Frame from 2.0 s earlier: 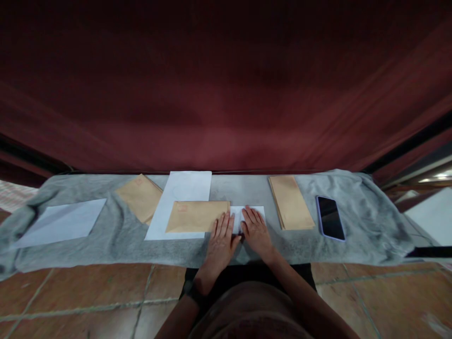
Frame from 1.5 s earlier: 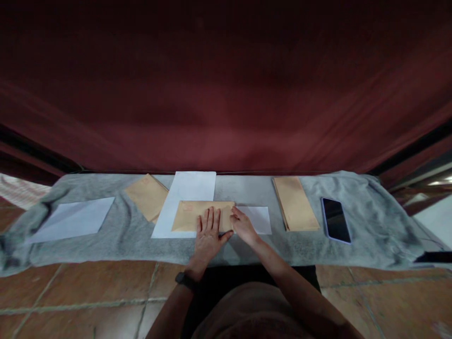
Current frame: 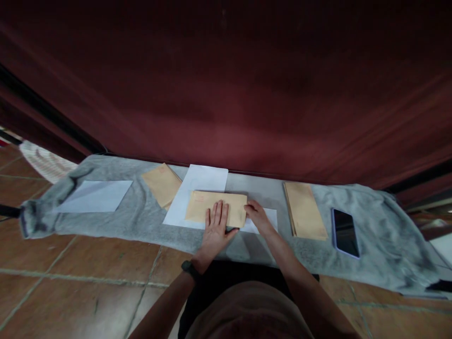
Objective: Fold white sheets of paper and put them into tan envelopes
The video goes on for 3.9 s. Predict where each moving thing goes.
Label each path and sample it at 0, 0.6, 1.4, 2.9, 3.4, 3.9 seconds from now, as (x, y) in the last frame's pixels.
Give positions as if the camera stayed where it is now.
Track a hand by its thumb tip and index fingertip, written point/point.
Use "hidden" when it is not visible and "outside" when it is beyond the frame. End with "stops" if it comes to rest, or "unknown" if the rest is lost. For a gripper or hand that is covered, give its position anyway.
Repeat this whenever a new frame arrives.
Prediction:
tan envelope: (216, 209) (235, 218) (238, 222) (249, 226) (250, 235) (239, 223)
left hand: (236, 229)/(227, 206) (247, 239)/(253, 206) (253, 239)/(257, 210) (242, 239)/(254, 215) (246, 251)/(258, 224) (238, 234)/(247, 209)
right hand: (244, 206)/(246, 209) (263, 220)/(264, 218) (266, 221)/(263, 224) (270, 225)/(265, 226) (275, 228)/(277, 223) (275, 217)/(271, 222)

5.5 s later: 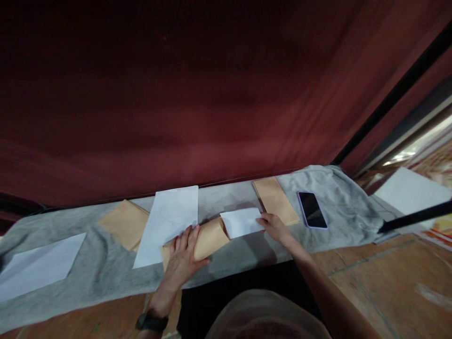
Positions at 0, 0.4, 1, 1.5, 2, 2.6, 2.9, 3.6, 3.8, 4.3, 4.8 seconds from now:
tan envelope: (196, 244) (200, 240) (217, 236) (219, 235) (220, 235) (221, 235) (221, 235) (224, 220) (224, 220) (228, 215) (233, 216)
left hand: (203, 255)/(197, 226) (208, 251)/(202, 222) (223, 250)/(221, 219) (222, 248)/(221, 218) (222, 249)/(223, 219) (223, 249)/(224, 219) (223, 249)/(225, 219) (229, 241)/(228, 242) (241, 239)/(237, 238) (237, 236)/(233, 235) (230, 235)/(224, 235)
right hand: (257, 221)/(259, 227) (252, 221)/(256, 228) (242, 231)/(240, 235) (245, 224)/(246, 219) (243, 228)/(242, 228) (243, 228)/(242, 229) (244, 229)/(242, 229) (247, 223)/(246, 225) (247, 225)/(245, 225) (252, 225)/(251, 228) (250, 230)/(250, 228)

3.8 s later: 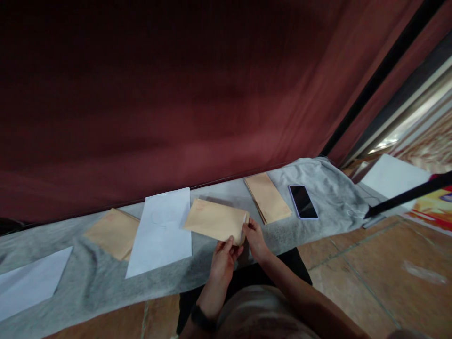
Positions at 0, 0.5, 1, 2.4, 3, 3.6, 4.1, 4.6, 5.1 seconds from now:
tan envelope: (216, 220) (220, 215) (225, 215) stops
left hand: (234, 237)/(231, 237) (231, 235)/(227, 234) (224, 235)/(219, 235) (223, 206)/(220, 198) (227, 207)/(229, 197) (235, 211)/(237, 201) (238, 236)/(241, 221) (232, 246)/(239, 236) (231, 245)/(238, 235)
right hand: (240, 223)/(239, 223) (244, 223)/(245, 225) (244, 228)/(244, 226) (225, 211)/(220, 201) (230, 233)/(225, 218) (237, 233)/(231, 235) (242, 225)/(238, 230) (229, 211)/(224, 203) (236, 227)/(230, 216)

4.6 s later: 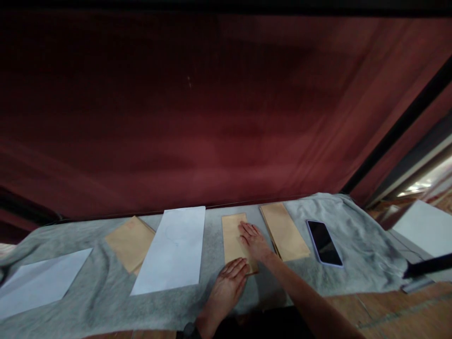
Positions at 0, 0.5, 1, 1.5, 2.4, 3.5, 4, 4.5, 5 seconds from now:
left hand: (243, 279)/(251, 268) (242, 277)/(251, 267) (245, 274)/(251, 266) (247, 237)/(249, 226) (234, 276)/(241, 267) (251, 292)/(248, 266) (251, 245)/(250, 231) (251, 239)/(251, 227) (245, 286)/(248, 266)
right hand: (243, 238)/(238, 228) (249, 257)/(243, 243) (258, 283)/(248, 268) (257, 277)/(249, 271) (256, 269)/(251, 269) (258, 290)/(250, 271) (256, 287)/(249, 272) (256, 285)/(248, 271) (257, 285)/(249, 268)

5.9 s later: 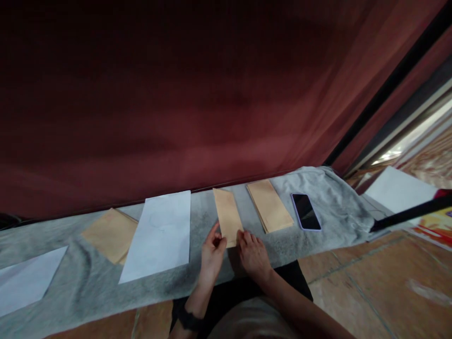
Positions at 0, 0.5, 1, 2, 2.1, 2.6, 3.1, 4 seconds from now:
tan envelope: (229, 217) (247, 214) (241, 217) stops
left hand: (226, 235)/(220, 224) (244, 236)/(239, 228) (237, 237)/(231, 228) (253, 217)/(252, 204) (254, 221)/(253, 208) (257, 237)/(258, 221) (254, 255)/(261, 238) (261, 268)/(259, 248)
right hand: (242, 246)/(238, 233) (244, 237)/(239, 245) (244, 244)/(238, 249) (257, 258)/(247, 244) (258, 258)/(247, 245) (261, 258)/(252, 257) (264, 260)/(260, 265) (235, 216)/(244, 204)

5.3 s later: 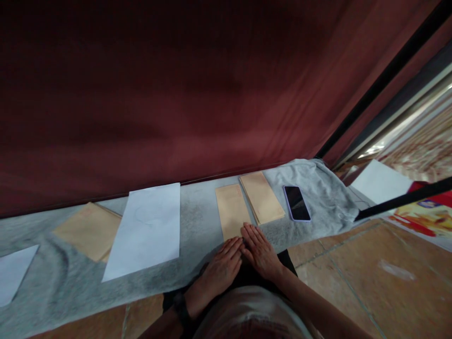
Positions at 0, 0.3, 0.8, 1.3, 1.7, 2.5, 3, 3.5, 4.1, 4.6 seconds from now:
tan envelope: (233, 211) (233, 211) (233, 211) (233, 211) (233, 211) (224, 208) (230, 215) stops
left hand: (240, 260)/(245, 248) (244, 238)/(245, 224) (246, 208)/(243, 196) (244, 237)/(247, 222) (242, 238)/(248, 226) (221, 233)/(216, 237) (221, 244)/(219, 245) (238, 213)/(238, 201) (243, 218)/(243, 206) (245, 232)/(246, 218)
right hand: (242, 251)/(241, 231) (247, 255)/(242, 237) (249, 251)/(242, 236) (255, 245)/(249, 230) (253, 232)/(250, 225) (247, 226)/(242, 224) (252, 232)/(247, 225) (251, 233)/(246, 227) stops

